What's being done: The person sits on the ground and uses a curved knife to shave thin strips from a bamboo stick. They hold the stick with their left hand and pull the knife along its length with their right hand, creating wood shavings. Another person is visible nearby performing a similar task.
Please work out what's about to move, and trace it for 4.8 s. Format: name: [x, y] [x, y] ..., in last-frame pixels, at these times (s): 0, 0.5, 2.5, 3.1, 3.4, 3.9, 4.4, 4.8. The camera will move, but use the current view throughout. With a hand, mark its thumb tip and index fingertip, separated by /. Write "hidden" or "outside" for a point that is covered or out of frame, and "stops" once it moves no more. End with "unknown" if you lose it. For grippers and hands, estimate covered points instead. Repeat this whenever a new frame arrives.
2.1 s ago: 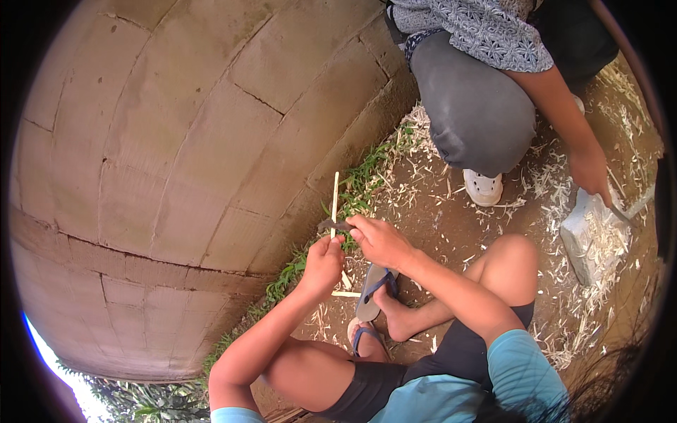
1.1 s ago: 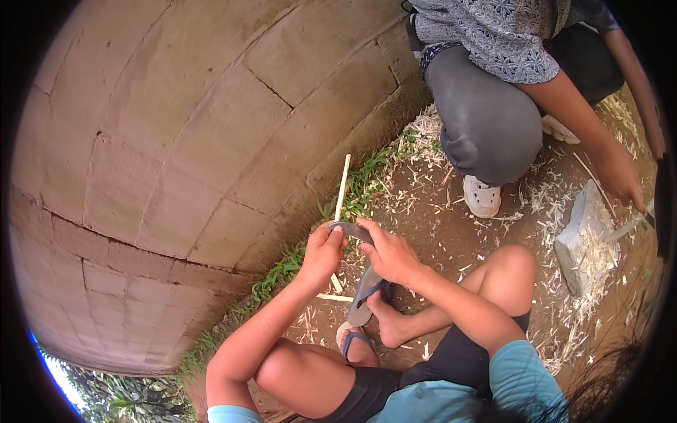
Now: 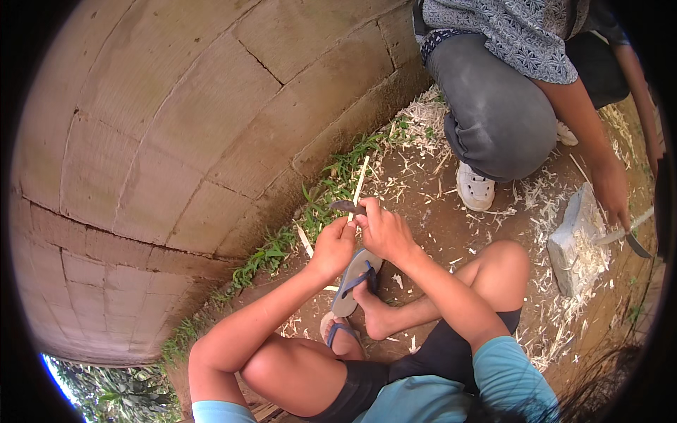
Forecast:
thin bamboo stick: [358, 192] [359, 206] [350, 206] [337, 257] [337, 228] [347, 247] stops
curved knife with wooden handle: [360, 210] [365, 220] [387, 222] [397, 219] stops
left hand: [352, 222]/[358, 230] [353, 229]/[355, 239] [328, 207]/[324, 205] [328, 243]/[326, 242] [319, 220]/[317, 218] [338, 236]/[336, 237] stops
right hand: [361, 217]/[366, 207] [362, 221]/[367, 214] [381, 206]/[378, 212] [391, 204]/[383, 214] [391, 206]/[384, 215] [390, 208]/[385, 215] stops

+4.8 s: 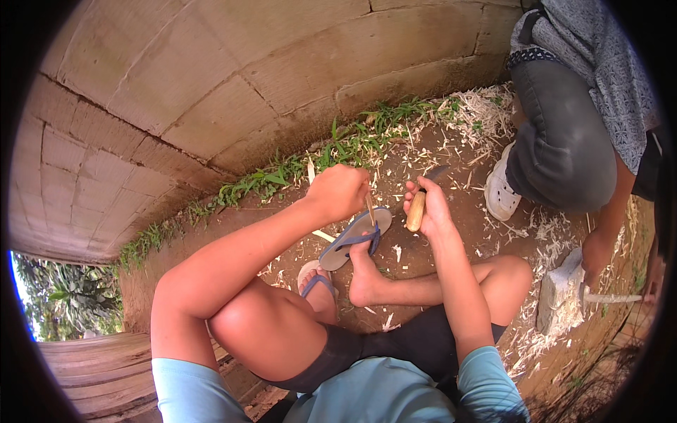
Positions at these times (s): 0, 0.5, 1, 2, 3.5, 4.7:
curved knife with wooden handle: [421, 192] [421, 192] [417, 193] [410, 195] [412, 215] [387, 239]
left hand: [363, 187]/[360, 187] [363, 181]/[359, 180] [362, 183]/[359, 182] [367, 192]/[365, 193] [357, 200]/[347, 199] [348, 206]/[347, 194]
right hand: [420, 179]/[417, 180] [420, 178]/[417, 180] [416, 180]/[415, 182] [414, 184]/[409, 183] [399, 237]/[412, 218] [387, 259]/[394, 248]

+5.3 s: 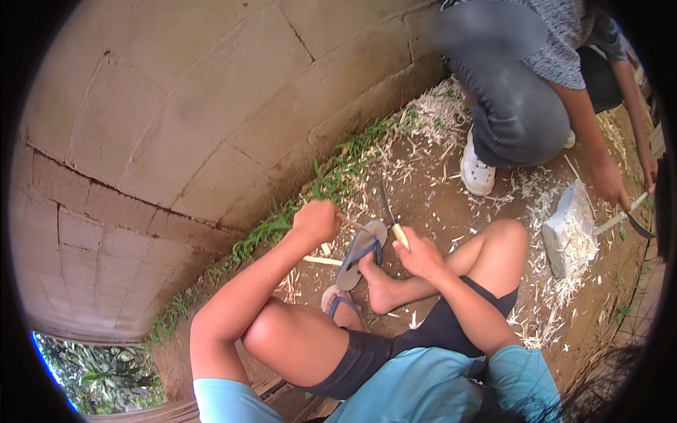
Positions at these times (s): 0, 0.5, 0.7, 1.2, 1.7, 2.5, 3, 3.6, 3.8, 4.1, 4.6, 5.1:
curved knife with wooden handle: [395, 224] [392, 219] [391, 246] [390, 249] [400, 219] [388, 231] [380, 243] [375, 246] [376, 232] [369, 236] [372, 242] [370, 234]
left hand: [339, 221]/[333, 220] [342, 223]/[336, 222] [344, 222]/[337, 221] [342, 227]/[346, 221] [346, 225]/[346, 221] [346, 227]/[338, 227] [335, 229]/[329, 227] [342, 240]/[338, 238] [343, 238]/[339, 236] [344, 230]/[339, 229] [334, 226]/[331, 223] [340, 224]/[333, 225]
right hand: [395, 244]/[399, 231] [396, 245]/[399, 224] [402, 260]/[406, 251] [398, 259]/[405, 258] [403, 243]/[408, 231] [392, 253]/[401, 243] [389, 260]/[398, 253] [387, 262]/[394, 252] [382, 256]/[391, 248] [379, 251]/[386, 243] [381, 257]/[389, 247] [378, 252]/[386, 241]

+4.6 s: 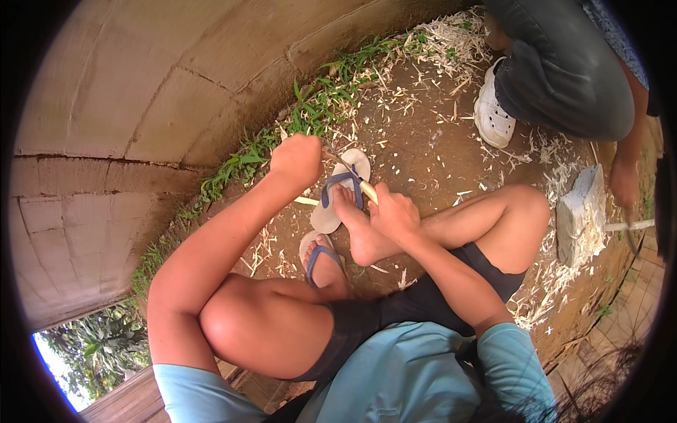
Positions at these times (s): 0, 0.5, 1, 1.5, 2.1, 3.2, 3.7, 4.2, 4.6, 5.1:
thin bamboo stick: [330, 155] [333, 157] [331, 162] [335, 170] [332, 169] [334, 173] [333, 172] [329, 160] stops
curved knife with wooden handle: [361, 183] [360, 174] [360, 187] [354, 187] [363, 187] [350, 189] [350, 192] [354, 185] [358, 174] [379, 160]
left hand: [315, 163]/[311, 158] [323, 161]/[314, 160] [318, 164]/[308, 165] [322, 183]/[308, 185] [316, 181]/[301, 184] [317, 187]/[300, 191] [316, 183]/[298, 186] [310, 159]/[306, 154] [325, 168]/[323, 163] [314, 168]/[313, 161]
right hand: [371, 204]/[382, 192] [369, 197]/[379, 184] [370, 206]/[378, 199] [371, 208]/[377, 203] [375, 206]/[377, 200] [359, 205]/[369, 202] [357, 207]/[368, 203] [362, 206]/[372, 202] [366, 197]/[377, 187] [375, 190]/[388, 179]

